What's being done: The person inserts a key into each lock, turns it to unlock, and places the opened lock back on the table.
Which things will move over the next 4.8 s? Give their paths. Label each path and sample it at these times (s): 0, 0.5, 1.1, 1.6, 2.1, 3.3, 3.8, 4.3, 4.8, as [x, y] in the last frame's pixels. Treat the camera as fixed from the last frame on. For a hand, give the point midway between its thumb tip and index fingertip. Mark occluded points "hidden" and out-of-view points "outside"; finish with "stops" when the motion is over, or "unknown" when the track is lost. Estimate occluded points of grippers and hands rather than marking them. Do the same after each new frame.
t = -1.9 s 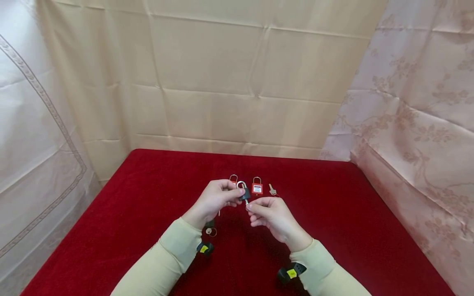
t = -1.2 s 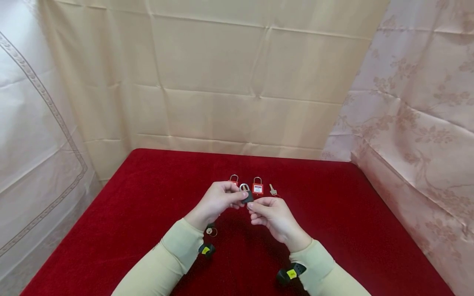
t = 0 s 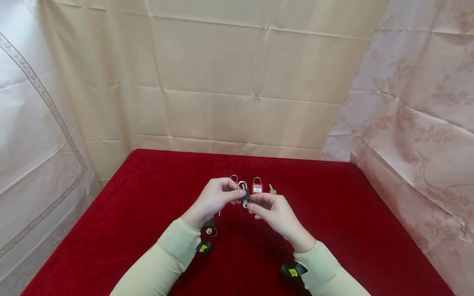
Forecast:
right hand: [248, 203] [249, 203] [247, 207] [247, 207] [249, 206] [249, 204] [247, 202] [249, 201] [260, 202]

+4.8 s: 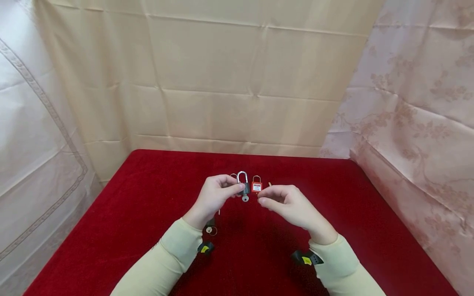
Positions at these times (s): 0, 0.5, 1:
right hand: [259, 200] [267, 188] [268, 174]

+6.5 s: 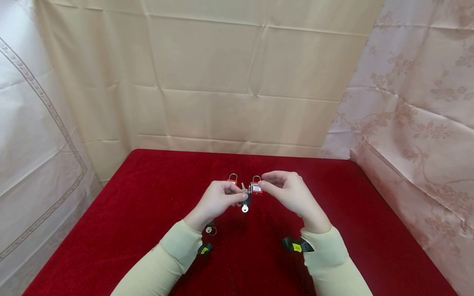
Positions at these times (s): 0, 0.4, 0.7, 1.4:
right hand: [260, 182] [253, 188] [252, 189] [255, 187]

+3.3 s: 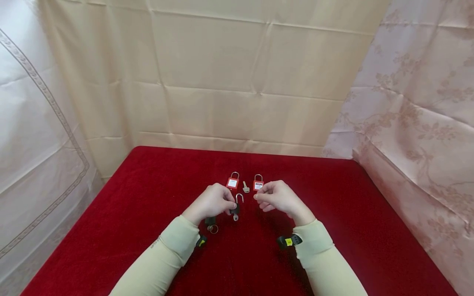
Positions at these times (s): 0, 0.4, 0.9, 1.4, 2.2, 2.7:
black padlock: [236, 208] [236, 215] stops
small round-headed silver key: [236, 217] [236, 224] stops
left hand: [235, 207] [236, 214] [237, 216] [234, 216] [235, 208] [238, 185]
right hand: [256, 197] [252, 207] [250, 215] [250, 214] [250, 205] [255, 182]

